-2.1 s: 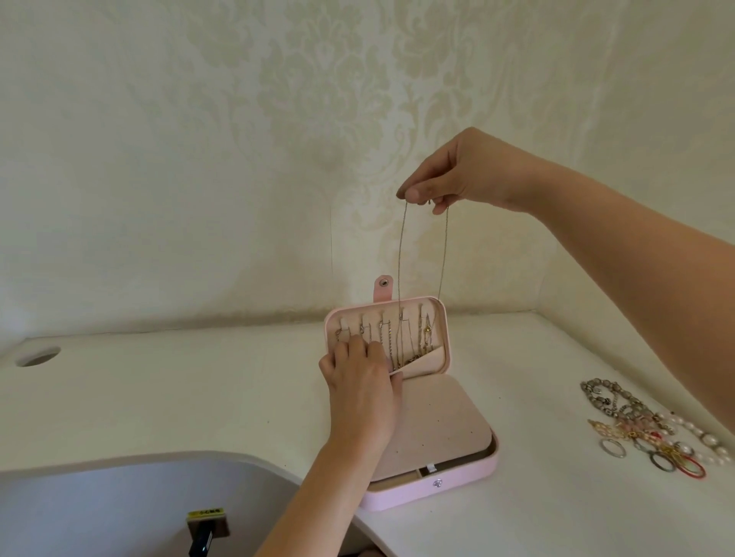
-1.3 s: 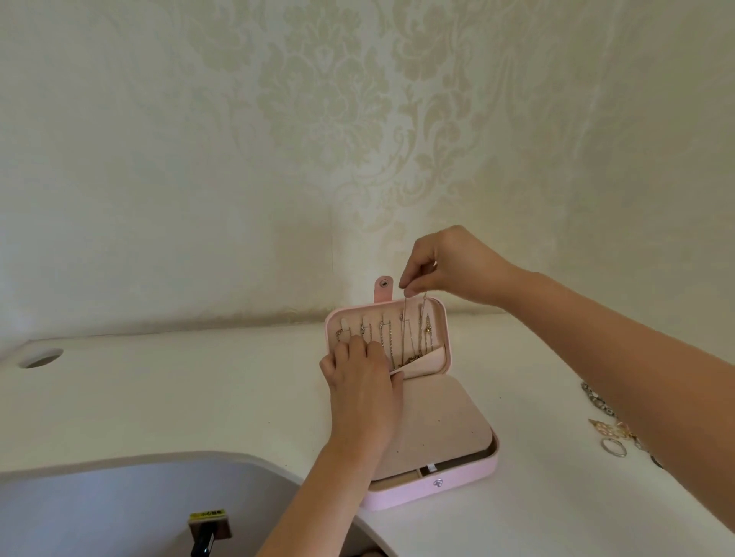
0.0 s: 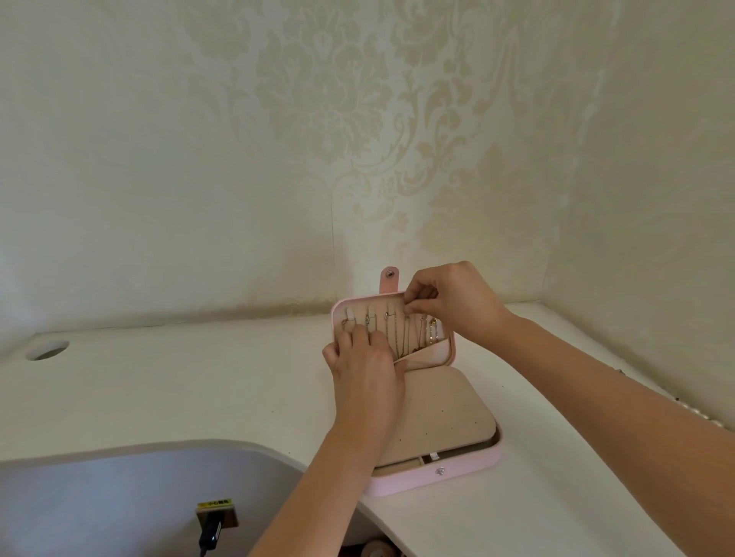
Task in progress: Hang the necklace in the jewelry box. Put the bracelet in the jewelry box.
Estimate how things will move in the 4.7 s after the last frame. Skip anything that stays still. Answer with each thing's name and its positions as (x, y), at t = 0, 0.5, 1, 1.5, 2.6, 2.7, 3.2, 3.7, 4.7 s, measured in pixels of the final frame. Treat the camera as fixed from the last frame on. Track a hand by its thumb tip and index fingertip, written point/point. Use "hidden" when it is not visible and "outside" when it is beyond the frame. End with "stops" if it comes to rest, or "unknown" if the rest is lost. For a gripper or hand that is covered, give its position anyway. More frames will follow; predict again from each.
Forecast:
pink jewelry box: (419, 402) (419, 401) (418, 400) (418, 400) (457, 419) (458, 417) (489, 434) (478, 429) (514, 456)
thin chain necklace: (417, 332) (412, 327) (417, 326) (435, 329) (435, 329) (435, 329) hidden hidden hidden
large silver bead bracelet: (614, 383) (614, 383) (614, 383) (614, 383) (614, 383) (614, 383) (614, 383) (607, 386) (575, 344)
left hand: (399, 361)/(382, 354) (399, 374)/(382, 364) (400, 370)/(384, 362) (403, 353)/(378, 323) (392, 347)/(409, 362) (379, 335)/(416, 353) (456, 377)/(432, 369) (439, 370)/(417, 358) (545, 348)/(561, 370)
right hand: (408, 310)/(406, 303) (397, 299)/(400, 294) (407, 297)/(411, 290) (401, 312)/(403, 301) (530, 473)/(488, 414) (533, 452)/(504, 421) (607, 325)/(601, 328) (615, 391)/(620, 385) (581, 311)/(581, 304)

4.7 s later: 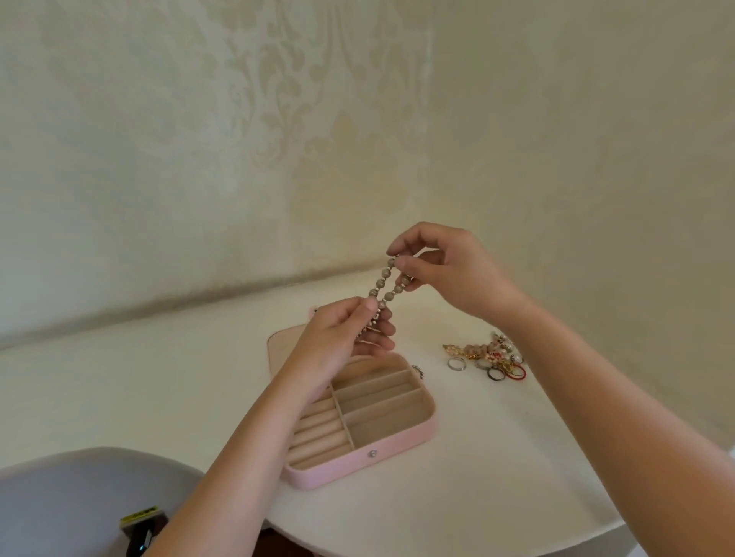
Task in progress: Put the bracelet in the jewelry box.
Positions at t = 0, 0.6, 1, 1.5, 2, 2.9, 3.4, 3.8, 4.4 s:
large silver bead bracelet: (384, 293) (377, 367) (389, 368) (405, 378) stops
thin silver bead bracelet: (417, 372) (417, 372) (426, 375) (413, 344) (373, 386) (402, 403) stops
pearl bracelet with red accent: (503, 342) (503, 342) (503, 342) (503, 342) (503, 342) (529, 363) (463, 256) (396, 330) (388, 401)
left hand: (374, 300)/(389, 318) (358, 359)/(353, 368) (357, 368)/(359, 370) (415, 353)/(408, 320) (364, 374)/(361, 376) (356, 361)/(356, 387) (419, 336)/(400, 296) (414, 364)/(412, 345) (381, 387)/(401, 370)
right hand: (396, 262)/(391, 256) (394, 354)/(393, 347) (418, 373)/(419, 375) (400, 328)/(399, 323) (397, 367)/(387, 362) (529, 345)/(527, 345) (480, 248)/(472, 250) (413, 327)/(405, 314) (406, 407)/(405, 398)

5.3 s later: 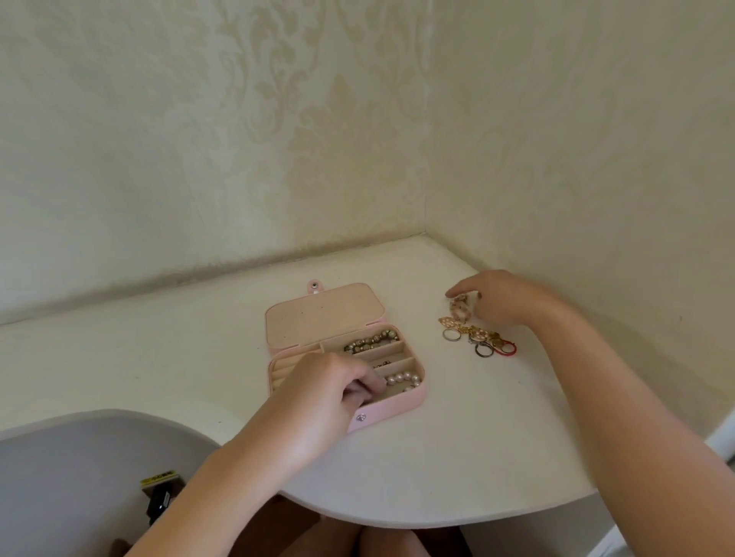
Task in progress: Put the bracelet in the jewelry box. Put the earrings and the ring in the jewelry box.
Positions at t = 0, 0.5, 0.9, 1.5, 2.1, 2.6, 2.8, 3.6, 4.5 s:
pink bead bracelet: (461, 308) (449, 286) (413, 294) (374, 354) (377, 363) stops
red cord bracelet with gold charm: (502, 346) (502, 346) (502, 346) (502, 345) (503, 345) (482, 318) (465, 299) (385, 345) hidden
left hand: (362, 385)/(393, 386) (388, 329)/(403, 325) (416, 311)/(414, 303) (366, 359)/(363, 359) (366, 354)/(369, 362) (376, 345)/(381, 352) (411, 319)/(410, 312) (375, 347)/(377, 352) (385, 357)/(388, 367)
right hand: (481, 302)/(448, 294) (455, 274)/(449, 279) (408, 281)/(402, 279) (385, 353)/(380, 345) (489, 349)/(496, 339) (477, 306)/(478, 306) (458, 285)/(460, 282) (399, 338)/(396, 323) (480, 339)/(474, 326)

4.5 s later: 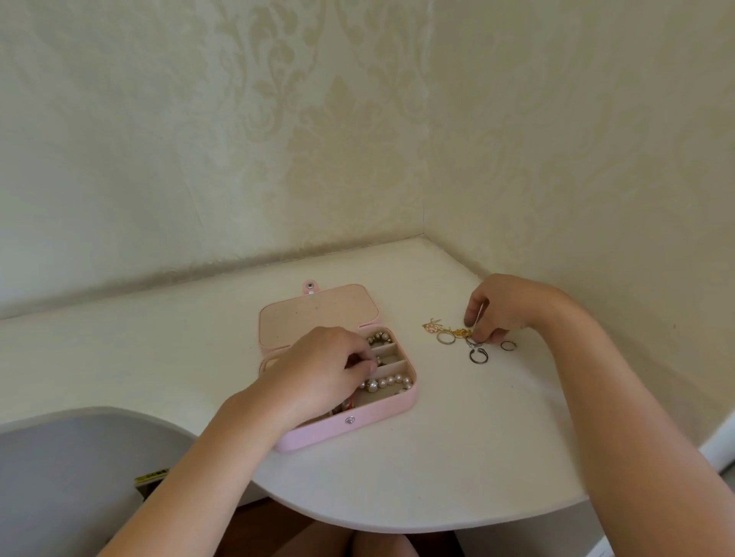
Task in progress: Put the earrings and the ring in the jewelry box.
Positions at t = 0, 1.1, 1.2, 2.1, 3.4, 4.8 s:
pink jewelry box: (336, 368) (336, 368) (336, 368) (343, 365) (321, 353) (318, 353)
flower earring with gold tassel: (473, 332) (412, 302) (406, 306) (334, 281) (246, 323) (234, 334)
left hand: (377, 359)/(381, 369) (401, 304)/(400, 298) (386, 291)/(385, 286) (297, 297)/(297, 291) (260, 314)/(275, 306) (270, 315)/(274, 290)
right hand: (474, 343)/(469, 329) (413, 305)/(407, 293) (407, 300)/(400, 291) (338, 269)/(334, 264) (268, 300)/(269, 299) (271, 305)/(269, 308)

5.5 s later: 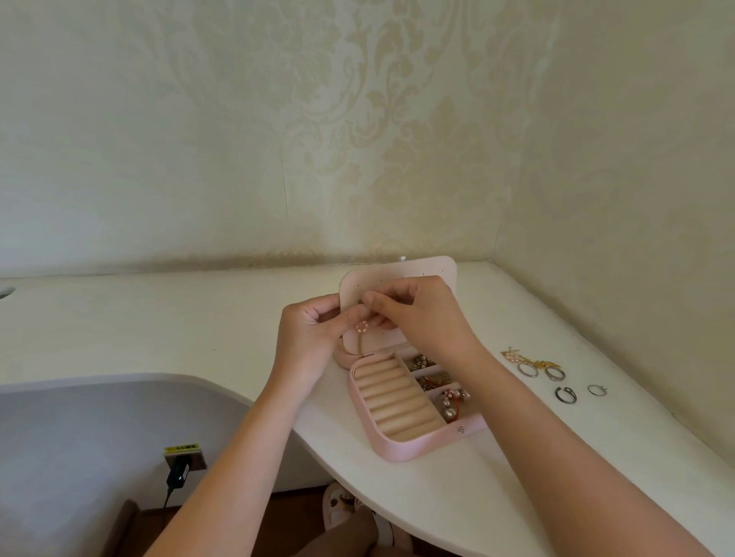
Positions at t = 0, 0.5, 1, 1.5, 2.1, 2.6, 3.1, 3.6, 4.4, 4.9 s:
flower earring with gold tassel: (512, 356) (515, 356) (517, 354) (482, 288) (429, 307) (392, 320) (397, 325) (389, 322) (379, 315) (374, 319)
left hand: (373, 305)/(363, 313) (365, 299)/(365, 307) (360, 294)/(359, 318) (364, 287)/(347, 235) (393, 290)/(395, 288) (390, 314)/(390, 299) (369, 307)/(374, 265) (378, 313)/(380, 307) (381, 310)/(381, 315) (379, 310)/(377, 320)
right hand: (365, 297)/(361, 310) (500, 359)/(509, 354) (517, 353)/(513, 349) (489, 277)/(466, 272) (403, 312)/(398, 297) (401, 333)/(381, 304) (406, 318)/(396, 309) (398, 313)/(394, 313) (400, 291)/(402, 300) (402, 297)/(396, 303)

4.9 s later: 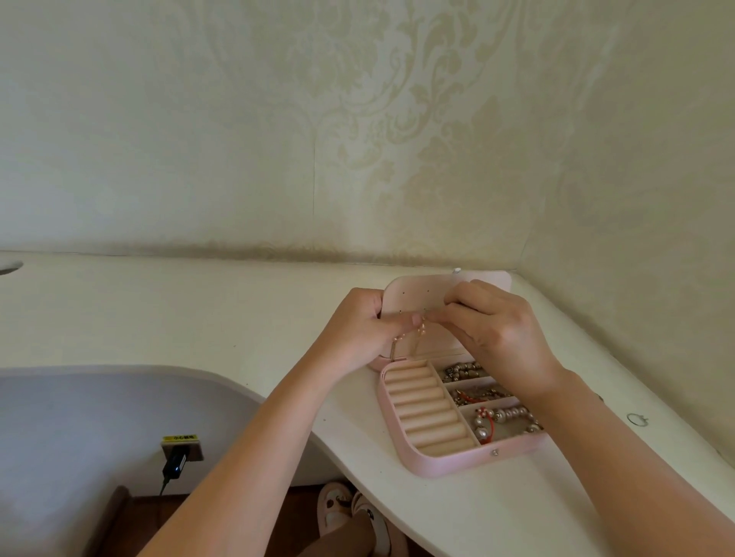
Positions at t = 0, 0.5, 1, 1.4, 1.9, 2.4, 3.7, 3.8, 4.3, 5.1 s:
gold drop earring: (569, 380) (569, 380) (569, 380) (569, 380) (569, 380) (569, 380) (532, 354) (531, 350) (520, 318) (449, 327)
left hand: (418, 318)/(419, 329) (421, 314)/(414, 319) (422, 318)/(416, 315) (417, 317)/(420, 308) (430, 307)/(428, 298) (440, 311)/(423, 313) (429, 306)/(417, 304) (431, 311)/(423, 300) (428, 304)/(424, 299) (436, 305)/(435, 299)
right hand: (443, 306)/(438, 313) (435, 308)/(428, 310) (442, 311)/(428, 309) (436, 313)/(417, 312) (429, 314)/(436, 310) (547, 362)/(570, 358) (548, 355)/(535, 352) (548, 350)/(536, 344) (541, 316)/(530, 314) (458, 311)/(481, 309)

